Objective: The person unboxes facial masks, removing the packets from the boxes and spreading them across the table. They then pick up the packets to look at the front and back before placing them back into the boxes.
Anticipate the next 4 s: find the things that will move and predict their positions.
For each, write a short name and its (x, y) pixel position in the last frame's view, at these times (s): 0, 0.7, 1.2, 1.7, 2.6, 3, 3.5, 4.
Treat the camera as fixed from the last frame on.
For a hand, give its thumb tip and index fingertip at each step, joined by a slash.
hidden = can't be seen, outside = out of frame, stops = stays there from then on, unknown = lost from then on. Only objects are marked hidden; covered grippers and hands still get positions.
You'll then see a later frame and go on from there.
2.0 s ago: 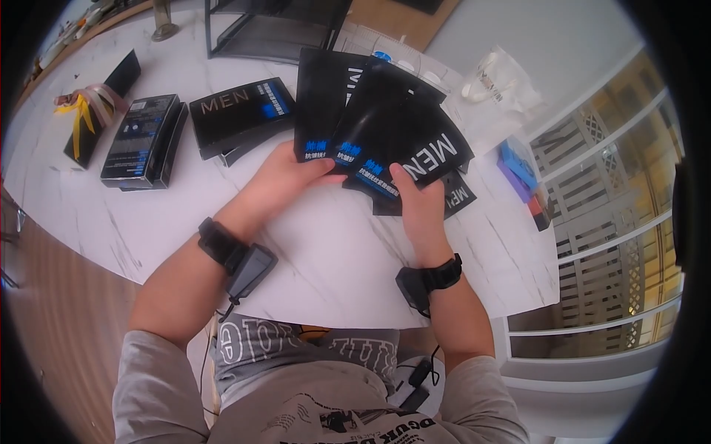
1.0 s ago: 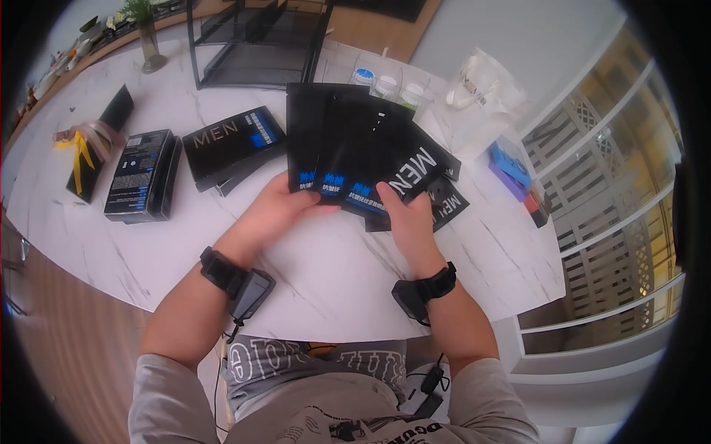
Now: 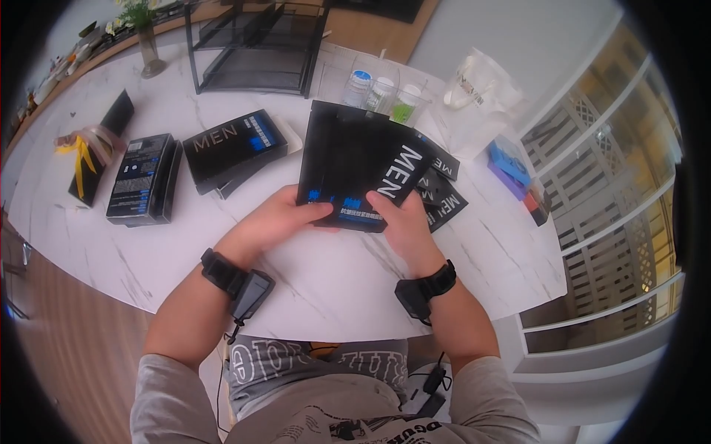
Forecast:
bunch of black MEN mask packets: (361, 166) (346, 200) (345, 195) (343, 196) (341, 209) (353, 173) (336, 159) (351, 170)
left hand: (327, 208)/(339, 192) (285, 151)/(330, 178) (280, 145)/(333, 177) (293, 155)/(329, 182) (320, 214)/(329, 199) (313, 187)/(314, 170) (340, 218)/(336, 169) (322, 190)/(330, 178)
right hand: (371, 195)/(369, 177) (404, 178)/(363, 183) (409, 173)/(361, 181) (367, 206)/(356, 191) (369, 226)/(358, 199) (371, 199)/(370, 186) (343, 229)/(340, 183) (371, 190)/(367, 173)

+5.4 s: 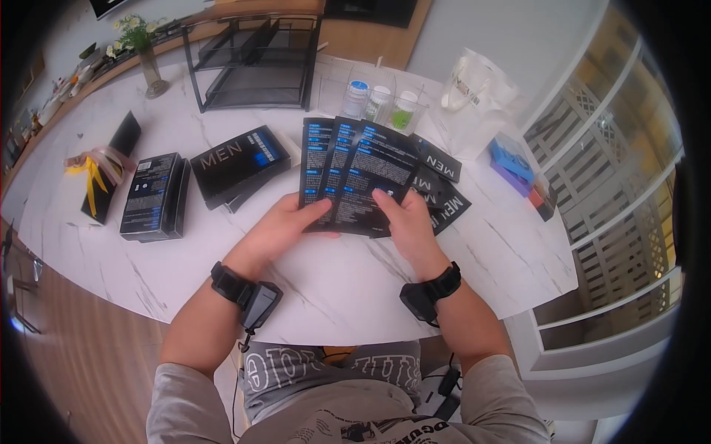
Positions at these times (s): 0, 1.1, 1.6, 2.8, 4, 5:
bunch of black MEN mask packets: (355, 175) (349, 179) (347, 199) (347, 200) (347, 201) (347, 184)
left hand: (327, 202)/(339, 200) (324, 204)/(333, 196) (295, 170)/(327, 190) (283, 161)/(325, 188) (287, 163)/(327, 191) (323, 208)/(337, 198)
right hand: (378, 191)/(369, 182) (371, 203)/(362, 196) (384, 196)/(363, 199) (405, 177)/(365, 193) (398, 181)/(364, 197) (369, 207)/(360, 192)

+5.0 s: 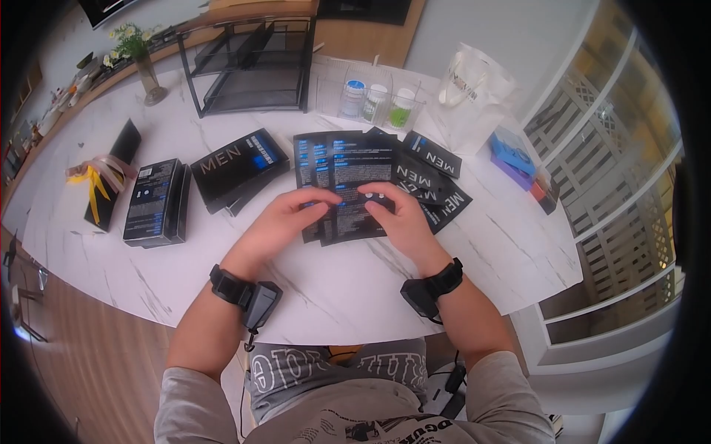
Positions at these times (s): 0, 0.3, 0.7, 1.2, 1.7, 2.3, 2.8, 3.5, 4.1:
bunch of black MEN mask packets: (345, 183) (353, 179) (347, 182) (353, 195) (372, 194) (357, 196) (348, 187) (374, 168) (414, 154)
open black MEN mask box: (239, 166) (239, 166) (239, 166) (239, 166) (239, 166) (239, 166) (239, 166) (245, 162) (346, 180)
left hand: (322, 208)/(336, 198) (320, 197)/(323, 166) (326, 216)/(333, 205) (339, 235)/(344, 227) (350, 251)/(349, 184) (329, 222)/(333, 203) (321, 206)/(317, 199) (238, 205)/(228, 147) (319, 228)/(330, 164)
right hand: (368, 206)/(359, 191) (378, 193)/(396, 153) (368, 204)/(366, 176) (361, 210)/(363, 175) (361, 210)/(356, 192) (354, 213)/(357, 192) (365, 205)/(361, 187) (389, 184)/(384, 175) (412, 174)/(409, 165)

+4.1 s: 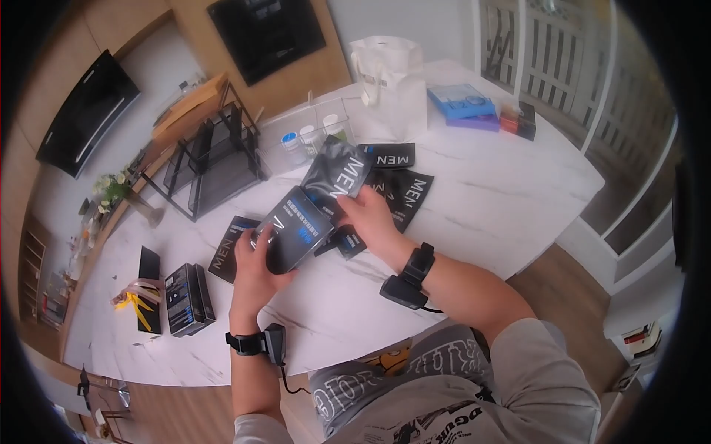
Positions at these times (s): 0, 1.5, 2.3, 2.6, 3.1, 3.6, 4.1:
bunch of black MEN mask packets: (337, 178) (336, 207) (332, 207) (330, 206) (329, 206) (326, 206) (291, 248)
open black MEN mask box: (291, 230) (231, 247) (214, 256) stops
left hand: (290, 274)/(269, 226) (237, 271)/(214, 252) (283, 257)/(285, 255) (281, 258)/(285, 255) (284, 257)/(287, 256) (287, 259)/(289, 257) (267, 249)/(280, 236)
right hand: (340, 196)/(337, 189) (337, 204)/(333, 202) (341, 227)/(340, 207) (349, 226)/(341, 211) (352, 220)/(337, 210) (350, 210)/(334, 199) (326, 261)/(302, 258)

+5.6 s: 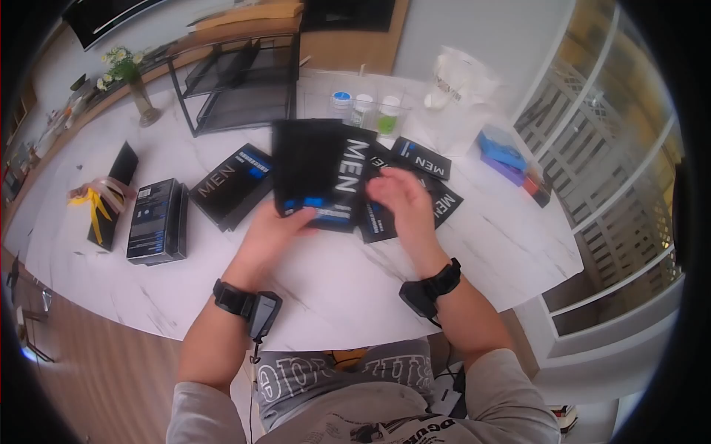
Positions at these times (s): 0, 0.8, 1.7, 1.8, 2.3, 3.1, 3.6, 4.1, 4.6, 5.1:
bunch of black MEN mask packets: (322, 174) (304, 165) (306, 166) (304, 166) (316, 165) (331, 178) (334, 180) stops
single black MEN mask packet: (383, 172) (379, 175) (395, 161) (412, 149) (339, 214) (361, 185) (365, 190) stops
left hand: (309, 208)/(313, 202) (300, 200)/(304, 192) (298, 200)/(305, 191) (297, 199)/(305, 191) (294, 190)/(310, 190) (312, 214)/(313, 199) stops
right hand: (388, 182)/(381, 171) (370, 207)/(377, 186) (415, 171)/(416, 165) (428, 165)/(424, 160) (395, 215)/(382, 217) (364, 198)/(359, 197) (358, 207)/(356, 199) (366, 203)/(364, 198) stops

